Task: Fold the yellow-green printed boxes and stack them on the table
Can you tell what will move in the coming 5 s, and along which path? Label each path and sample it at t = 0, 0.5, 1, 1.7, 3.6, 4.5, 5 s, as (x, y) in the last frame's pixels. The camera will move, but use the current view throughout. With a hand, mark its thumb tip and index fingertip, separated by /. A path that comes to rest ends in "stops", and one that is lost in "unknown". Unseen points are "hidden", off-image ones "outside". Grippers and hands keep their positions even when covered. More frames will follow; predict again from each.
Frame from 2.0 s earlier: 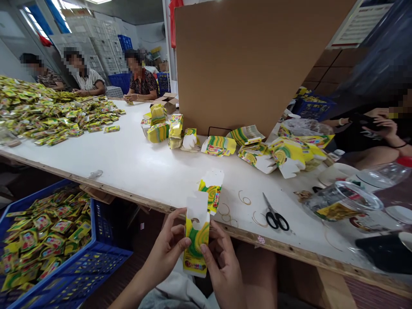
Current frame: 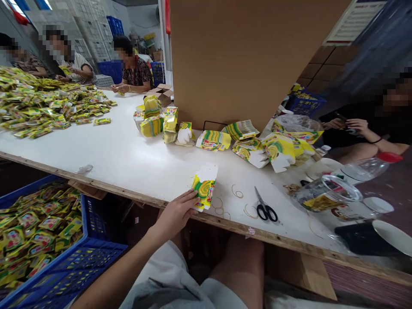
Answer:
yellow-green printed box: (204, 189) (223, 227) (195, 239) (196, 251) hidden hidden hidden
yellow-green printed box: hidden (205, 185) (205, 185) (205, 185) (205, 187) (199, 238) (203, 241)
left hand: (196, 208)/(205, 197) (199, 256)/(207, 232) (190, 231)/(202, 222) (191, 245)/(194, 226) (195, 205)/(205, 200) (196, 228)/(207, 221) (197, 239)/(196, 211)

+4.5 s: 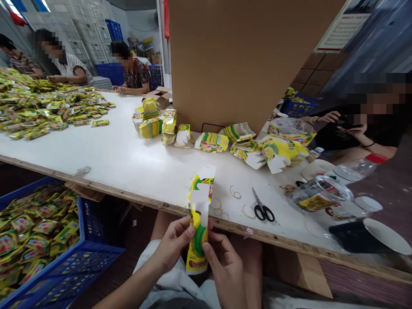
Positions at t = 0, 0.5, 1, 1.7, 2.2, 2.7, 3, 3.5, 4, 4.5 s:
yellow-green printed box: (198, 238) (202, 241) (201, 256) (197, 252) (213, 258) hidden hidden hidden hidden hidden
yellow-green printed box: (203, 182) (203, 182) (203, 182) (203, 182) (203, 182) (204, 189) (208, 194) (197, 229) (196, 230) (198, 225)
left hand: (196, 228)/(206, 221) (196, 239)/(195, 212) (198, 251)/(203, 224) (196, 247)/(201, 221) (213, 256)/(217, 229) (190, 205)/(200, 198) (184, 209)/(197, 200) (186, 223)/(199, 214) (191, 233)/(201, 217) (195, 228)/(190, 209)
right hand: (204, 241)/(203, 235) (209, 239)/(213, 219) (221, 232)/(220, 226) (200, 239)/(203, 222) (225, 241)/(223, 233) (279, 253)/(275, 247) (221, 225)/(211, 221) (203, 236)/(201, 230) (198, 239)/(199, 229) (200, 237)/(202, 232)

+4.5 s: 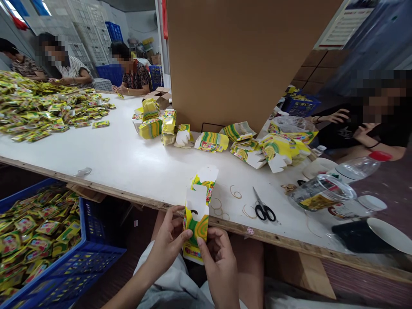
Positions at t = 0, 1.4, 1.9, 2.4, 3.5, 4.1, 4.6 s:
yellow-green printed box: (196, 226) (198, 250) (218, 266) hidden hidden hidden hidden
yellow-green printed box: (205, 183) (205, 183) (205, 183) (207, 189) (197, 234) (197, 260) (195, 253)
left hand: (194, 229)/(189, 209) (196, 247)/(198, 222) (215, 262)/(216, 230) (188, 206)/(199, 199) (192, 230)/(192, 216) (192, 255)/(195, 217) (194, 247)/(197, 226)
right hand: (199, 238)/(202, 232) (198, 236)/(201, 222) (223, 246)/(218, 233) unknown

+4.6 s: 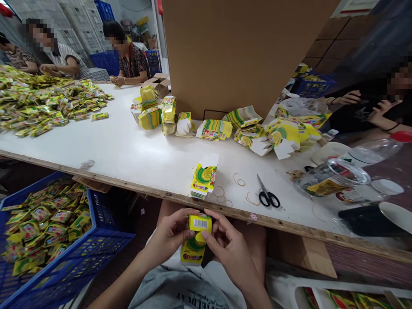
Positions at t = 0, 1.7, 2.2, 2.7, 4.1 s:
yellow-green printed box: (205, 176) (207, 180) (218, 196) (192, 215) (199, 233)
left hand: (196, 232)/(200, 213) (199, 197)/(206, 191) (195, 217)/(202, 207) (188, 209)/(198, 204) (194, 227)/(197, 207)

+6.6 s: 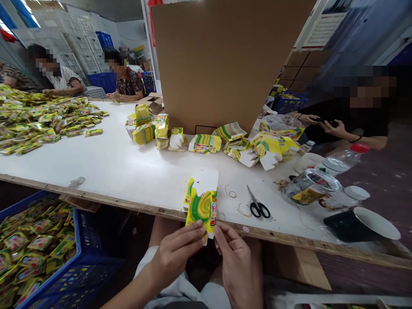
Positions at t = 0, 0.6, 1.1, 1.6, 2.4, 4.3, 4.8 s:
yellow-green printed box: (202, 206) (182, 236) (187, 230) (189, 254) (189, 251) hidden hidden
yellow-green printed box: hidden (194, 188) (194, 188) (194, 188) (194, 188) (210, 230) (187, 228)
left hand: (191, 247)/(207, 239) (175, 238)/(192, 223) (183, 236)/(176, 209) (188, 256)/(190, 218) (189, 248)/(193, 223) (190, 241)/(192, 213) (186, 236)/(200, 223)
right hand: (214, 226)/(210, 222) (195, 241)/(192, 239) (196, 241)/(198, 225) (201, 236)/(198, 241) (197, 239)/(197, 225) (219, 231)/(216, 222) (197, 238)/(199, 227)

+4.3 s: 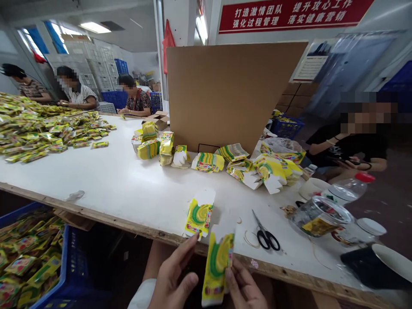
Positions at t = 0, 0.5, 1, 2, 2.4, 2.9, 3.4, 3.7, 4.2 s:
yellow-green printed box: (218, 264) (195, 261) (195, 258) (189, 277) (189, 279) (210, 286) hidden hidden hidden
yellow-green printed box: (200, 214) (200, 214) (200, 214) (200, 214) (200, 214) (200, 214) (200, 212) (217, 248) (194, 266)
left hand: (195, 275)/(197, 240) (191, 269)/(205, 254) (189, 259)/(183, 234) (187, 270)/(191, 246) (186, 272)/(192, 243) (209, 281)/(213, 251) (191, 238)/(202, 230) (198, 292)/(208, 275) (191, 258)/(202, 253)
right hand: (226, 265)/(221, 252) (202, 272)/(203, 257) (200, 268)/(204, 251) (213, 252)/(208, 238) (198, 264)/(193, 245) (222, 270)/(216, 253) (263, 278)/(257, 271) (220, 262)/(214, 254) (202, 274)/(199, 267)

